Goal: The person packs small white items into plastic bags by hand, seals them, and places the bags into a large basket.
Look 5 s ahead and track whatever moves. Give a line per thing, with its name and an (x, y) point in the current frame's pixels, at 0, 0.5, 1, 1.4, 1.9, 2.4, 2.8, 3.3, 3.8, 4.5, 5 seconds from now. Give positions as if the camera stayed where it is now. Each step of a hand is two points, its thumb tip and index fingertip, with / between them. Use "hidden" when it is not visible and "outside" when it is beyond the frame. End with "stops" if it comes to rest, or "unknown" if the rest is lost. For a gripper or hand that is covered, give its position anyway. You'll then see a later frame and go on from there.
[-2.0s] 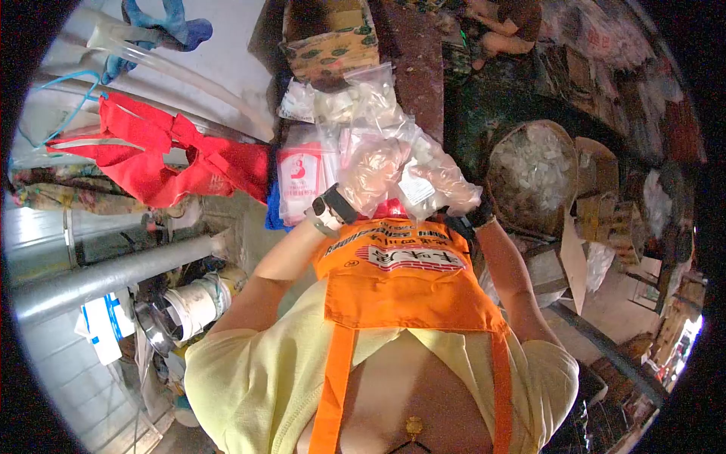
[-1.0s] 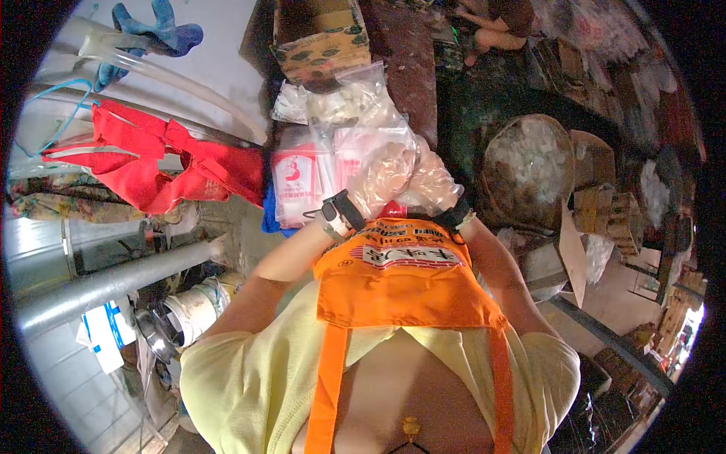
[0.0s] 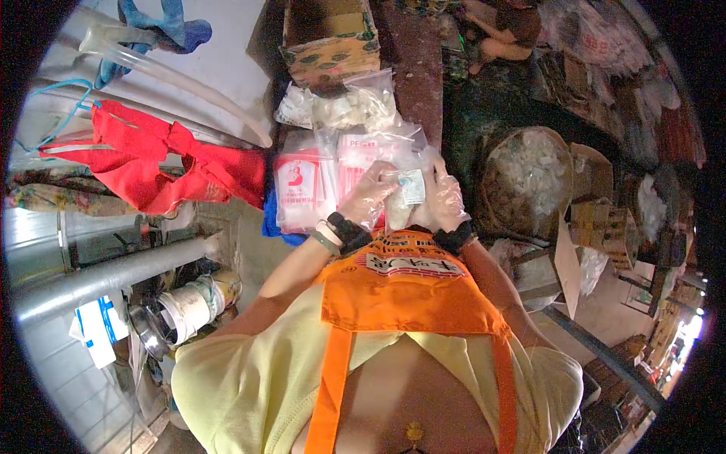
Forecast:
clear zip bag of white items: (408, 182) (398, 206) (392, 184) (395, 167) (412, 172) (429, 164) (440, 159) (423, 161) (426, 153) (421, 174) (406, 222)
left hand: (395, 184)/(395, 168) (388, 197)/(383, 187) (389, 203)/(391, 190) (380, 182)/(379, 172) (392, 182)/(398, 165) (410, 181)/(403, 157) (418, 180)/(411, 161) (399, 166)/(394, 162) (406, 155)/(406, 140) (410, 179)/(416, 171) (398, 212)/(405, 206)
right hand: (424, 176)/(426, 164) (414, 211)/(419, 209) (406, 179)/(411, 175) (415, 168)/(419, 162) (427, 185)/(437, 163) (422, 215)/(419, 198) (450, 198)/(442, 174) (424, 198)/(414, 177) (427, 196)/(421, 179) (427, 220)/(423, 194) (415, 233)/(408, 224)

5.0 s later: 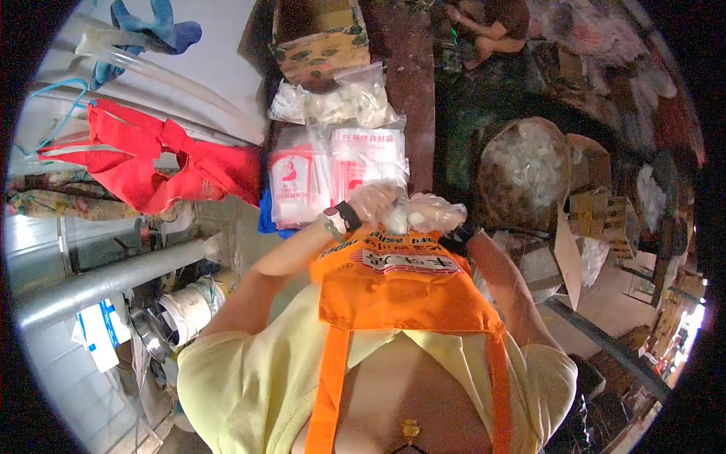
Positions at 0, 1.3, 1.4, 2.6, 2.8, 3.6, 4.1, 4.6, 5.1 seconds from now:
clear zip bag of white items: (400, 213) (399, 211) (397, 211) (408, 183) (417, 174) (418, 165) (413, 186) (425, 187) (426, 189)
left hand: (392, 204)/(400, 197) (384, 209)/(382, 206) (385, 206)/(384, 202) (395, 190)/(398, 189) (395, 178)/(390, 167) (388, 171)/(385, 168) (390, 187)/(385, 182) (402, 184)/(398, 177) (404, 194)/(396, 194)
right hand: (409, 224)/(402, 215) (406, 210)/(402, 204) (404, 207)/(404, 201) (408, 194)/(404, 196) (425, 200)/(422, 190) (449, 171)/(442, 157) (436, 189)/(430, 182) (450, 208)/(448, 195) (453, 200)/(455, 203)

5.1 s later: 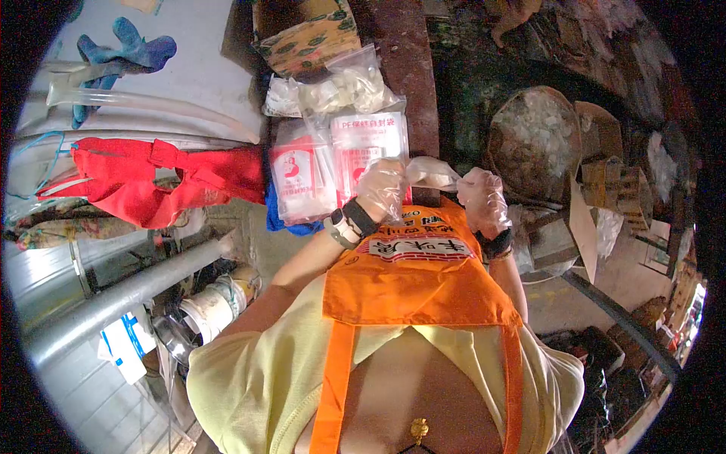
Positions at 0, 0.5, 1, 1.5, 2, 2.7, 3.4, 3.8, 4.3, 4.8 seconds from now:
clear zip bag of white items: (432, 174) (437, 177) (439, 181) (437, 172) (437, 172) (434, 173) (426, 173) (423, 172) stops
left hand: (409, 182)/(401, 182) (412, 195)/(411, 192) (418, 193)/(421, 170) (413, 175)/(413, 168) (408, 180)/(412, 166) (414, 180)/(412, 167) (423, 177)/(415, 171) (409, 173)/(403, 168) (411, 174)/(411, 166) (411, 171)/(415, 159)
right hand: (461, 183)/(464, 186) (476, 186)/(474, 184) (472, 186)/(470, 180) (476, 173)/(476, 167) (473, 169)/(472, 165) (457, 174)/(458, 164) (434, 180)/(432, 175) (434, 175)/(432, 170) (429, 180)/(424, 173) (427, 175)/(424, 168)

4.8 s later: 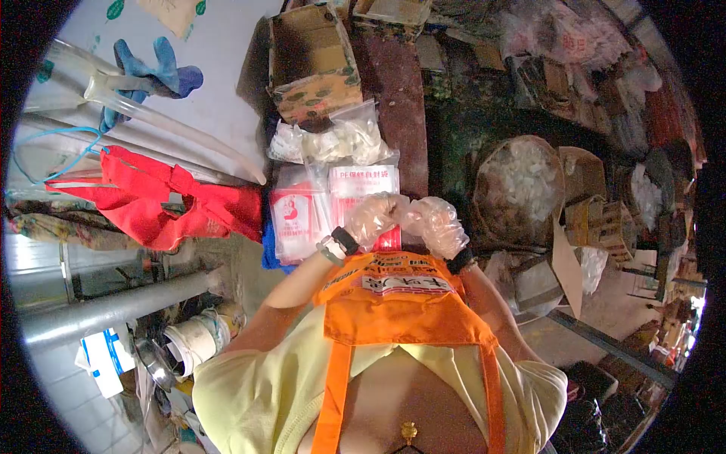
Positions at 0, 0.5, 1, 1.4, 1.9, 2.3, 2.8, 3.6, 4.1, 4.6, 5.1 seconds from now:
clear zip bag of white items: (410, 219) (408, 219) (420, 220) (426, 220) (431, 219) (431, 217) (424, 219) (424, 167) (403, 135) stops
left hand: (402, 220)/(405, 209) (404, 217)/(404, 211) (405, 221)/(405, 213) (406, 226)/(409, 215) (394, 215)/(394, 209) (398, 219)/(392, 213) (410, 217)/(413, 208) (345, 200)/(343, 188) (336, 216)/(322, 204) (307, 186)/(304, 182) (339, 190)/(342, 186)
right hand: (416, 222)/(414, 216) (416, 224)/(412, 215) (426, 227)/(423, 221) (432, 230)/(434, 223) (454, 225)/(449, 213) (461, 222)/(457, 215) (452, 220)/(450, 216) (428, 157)/(435, 152) (408, 136)/(407, 128) (430, 150)/(435, 140) (375, 186)/(373, 182)

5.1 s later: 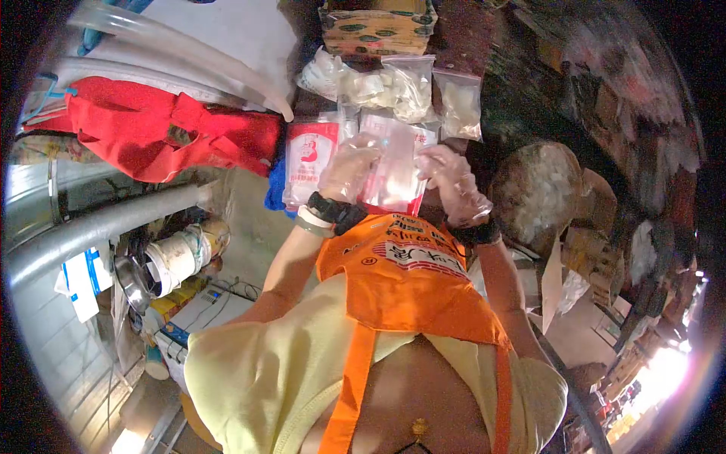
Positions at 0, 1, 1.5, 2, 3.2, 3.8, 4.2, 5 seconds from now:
empty clear zip bag: (397, 159) (444, 177) (445, 188) (436, 191) (447, 204) (452, 207) stops
left hand: (377, 151)/(381, 147) (347, 138)/(345, 132) (439, 192)/(435, 186) (437, 204)/(431, 195) (445, 200)/(445, 203) (441, 212)/(445, 203) (446, 210)/(446, 207) (444, 203)/(444, 209)
right hand: (424, 164)/(420, 155) (462, 192)/(455, 187) (447, 189)/(446, 185) (441, 197)/(439, 198) (442, 223)/(438, 209) (448, 217)/(446, 213) (448, 216)/(451, 215) (458, 206)/(454, 204)

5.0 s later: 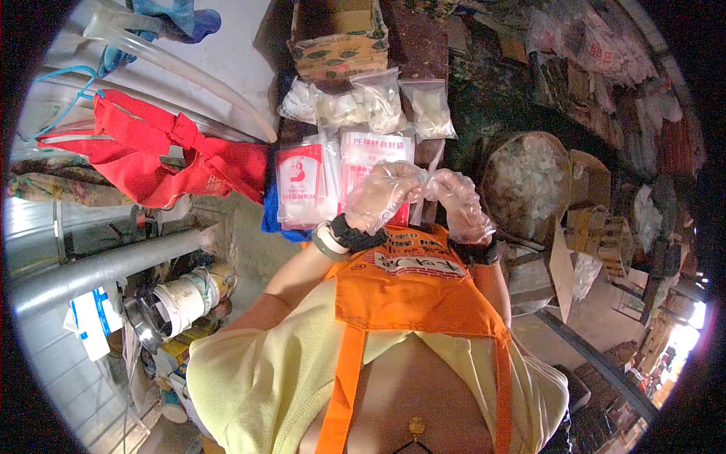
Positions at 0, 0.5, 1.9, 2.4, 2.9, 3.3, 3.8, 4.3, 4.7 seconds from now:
empty clear zip bag: (428, 185) (430, 183) (433, 183) (426, 185) (423, 186) (426, 187) (423, 171) (415, 173) (416, 181)
left hand: (417, 183)/(420, 190) (423, 193)/(431, 186) (428, 199)/(425, 194) (422, 191)/(414, 195) (417, 192)/(414, 189) (404, 175)/(392, 176) (392, 167)/(381, 169) (354, 129)/(352, 108) (346, 118)/(339, 102)
right hand: (434, 188)/(431, 188) (437, 187)/(433, 187) (434, 190)/(435, 191) (429, 194)/(431, 194) (432, 187)/(430, 188) (447, 185)/(458, 187) (438, 175)/(439, 177) (430, 169)/(429, 176) (434, 174)/(434, 179)

